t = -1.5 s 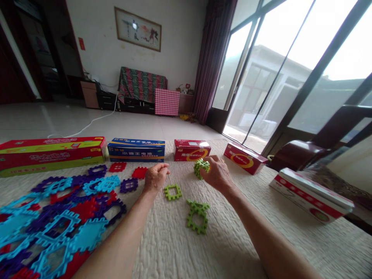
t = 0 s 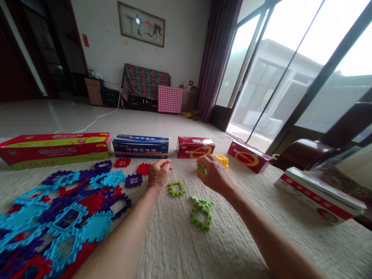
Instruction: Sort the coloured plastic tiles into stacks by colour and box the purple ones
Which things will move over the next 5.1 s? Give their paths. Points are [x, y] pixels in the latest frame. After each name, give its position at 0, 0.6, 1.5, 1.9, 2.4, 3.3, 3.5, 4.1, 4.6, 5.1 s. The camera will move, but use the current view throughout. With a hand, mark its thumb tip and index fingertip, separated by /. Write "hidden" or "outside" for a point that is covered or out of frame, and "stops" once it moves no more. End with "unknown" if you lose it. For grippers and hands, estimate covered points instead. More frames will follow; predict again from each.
green square frame tile: [177, 188] [185, 187] [203, 159] [208, 158] [208, 160] hidden hidden hidden hidden hidden
green round-hole tile: [201, 217] [201, 217] [201, 217] [201, 217] [201, 217] [201, 217] [201, 217] [201, 217] [201, 215] [211, 199]
green triangular tile: [202, 204] [202, 204] [202, 204] [202, 204] [202, 204] [199, 200] [202, 202] [196, 191] [192, 195] [192, 195]
right hand: [199, 172]/[196, 166] [193, 192]/[181, 183] [201, 167]/[201, 161] [210, 163]/[210, 157] [205, 169]/[201, 166] [205, 202]/[195, 199] [210, 211]/[194, 199] [201, 195]/[192, 189] [200, 226]/[204, 209] [217, 210]/[207, 193]

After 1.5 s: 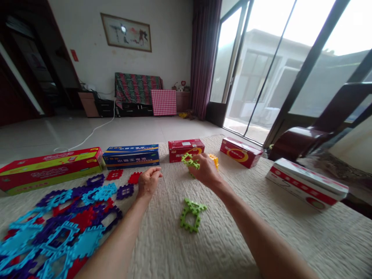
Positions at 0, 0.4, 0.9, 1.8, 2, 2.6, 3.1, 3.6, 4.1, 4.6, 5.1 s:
green round-hole tile: [189, 220] [189, 220] [189, 220] [189, 220] [189, 220] [189, 220] [189, 217] [199, 200] [203, 190] [195, 158] [194, 159]
green triangular tile: [194, 207] [194, 207] [194, 207] [190, 201] [192, 204] [187, 194] [182, 198] stops
right hand: [189, 169]/[189, 163] [198, 164]/[199, 158] [192, 171]/[188, 169] [193, 204]/[184, 202] [198, 212]/[182, 202] [190, 197]/[181, 192] [188, 228]/[192, 210] [205, 210]/[196, 195] [205, 197]/[204, 188] [195, 163]/[196, 157] [185, 201]/[185, 192]

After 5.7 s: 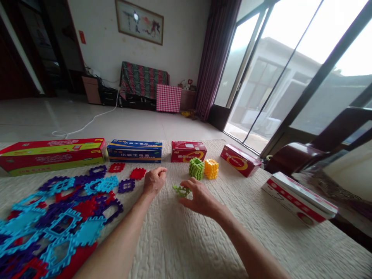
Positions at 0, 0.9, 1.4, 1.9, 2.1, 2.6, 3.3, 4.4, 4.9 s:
green triangular tile: [182, 191] [197, 162] hidden hidden hidden hidden hidden hidden hidden
left hand: [163, 173]/[167, 171] [162, 173]/[167, 170] [155, 205]/[162, 206] unknown
right hand: [183, 199]/[181, 188] [188, 191]/[182, 187] [180, 201]/[175, 199] [178, 209]/[173, 200] [178, 209]/[174, 202] [180, 207]/[176, 201] [171, 211]/[165, 206] stops

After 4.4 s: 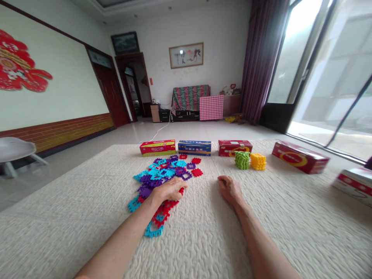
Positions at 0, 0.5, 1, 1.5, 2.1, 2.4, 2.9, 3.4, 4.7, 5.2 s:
light blue window tile: [155, 229] [155, 229] [155, 229] [155, 229] [155, 229] [157, 218] [146, 206] [146, 206] [155, 177] [171, 168]
left hand: [177, 194]/[185, 193] [198, 176]/[202, 167] [201, 177]/[201, 171] [179, 170]/[180, 167] [147, 185]/[144, 179] [152, 186]/[150, 179] [158, 181]/[161, 174] [156, 164]/[159, 160] [161, 180]/[160, 173] [175, 170]/[175, 163]
right hand: [222, 182]/[218, 180] [222, 181]/[218, 179] [222, 181]/[218, 179] [219, 182]/[216, 179] [147, 243]/[149, 203] [156, 226]/[153, 200] [160, 210]/[154, 196] [164, 173]/[165, 165] [173, 196]/[173, 187] [181, 183]/[182, 177]

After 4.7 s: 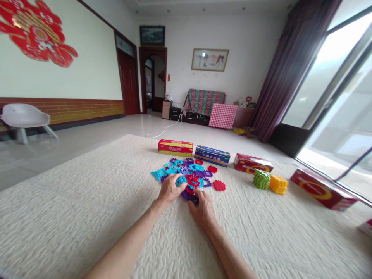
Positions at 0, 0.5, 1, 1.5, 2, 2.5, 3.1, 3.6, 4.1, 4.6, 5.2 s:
red solid square tile: [219, 185] [219, 185] [219, 185] [219, 184] [232, 183] [232, 181] [235, 177] [239, 174] stops
light blue window tile: [181, 181] [195, 173] hidden hidden hidden hidden hidden hidden hidden hidden hidden
left hand: [184, 183]/[182, 176] [197, 176]/[196, 169] [197, 177]/[198, 173] [199, 177]/[203, 176] [225, 192]/[229, 196] [219, 180]/[222, 184] [194, 176]/[197, 170] [190, 161]/[192, 161] [190, 163]/[192, 162] [205, 165]/[206, 162] [200, 172]/[201, 175]
right hand: [193, 202]/[193, 193] [201, 191]/[202, 185] [216, 189]/[212, 179] [217, 186]/[218, 181] [231, 186]/[231, 180] [230, 185]/[230, 180] [227, 183]/[223, 180] [231, 181]/[228, 178] [235, 181]/[233, 177] [238, 180]/[235, 177] [234, 180]/[231, 177]

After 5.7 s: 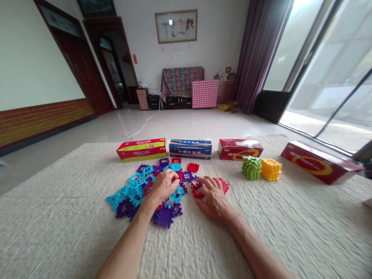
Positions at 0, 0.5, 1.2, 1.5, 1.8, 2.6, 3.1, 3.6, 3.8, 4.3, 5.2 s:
red round-hole tile: [198, 191] [215, 186] [213, 182] [213, 182] [216, 183] [218, 182] stops
red window tile: hidden [149, 187] [149, 187] [150, 190] [148, 189] [199, 185] stops
red square cutout tile: hidden hidden hidden hidden hidden hidden [157, 202] [166, 185] [169, 179] [207, 193] [207, 193]
red plastic tile: hidden hidden hidden hidden hidden hidden hidden hidden hidden [152, 200] [182, 187]
left hand: [176, 179]/[179, 181] [193, 182]/[198, 178] [175, 175]/[180, 173] [149, 184]/[153, 179] [147, 182]/[153, 179] [155, 194]/[162, 187] [158, 188]/[160, 181] [157, 194]/[159, 200] [170, 179]/[172, 183] [148, 203]/[153, 201] [182, 193]/[188, 187]
right hand: [199, 200]/[197, 197] [212, 184]/[209, 179] [207, 189]/[203, 186] [209, 187]/[205, 185] [213, 183]/[211, 179] [216, 181]/[214, 177] [216, 181]/[214, 177] [216, 181]/[213, 176] [218, 180]/[215, 175] [216, 181]/[213, 177] [218, 179]/[215, 175]

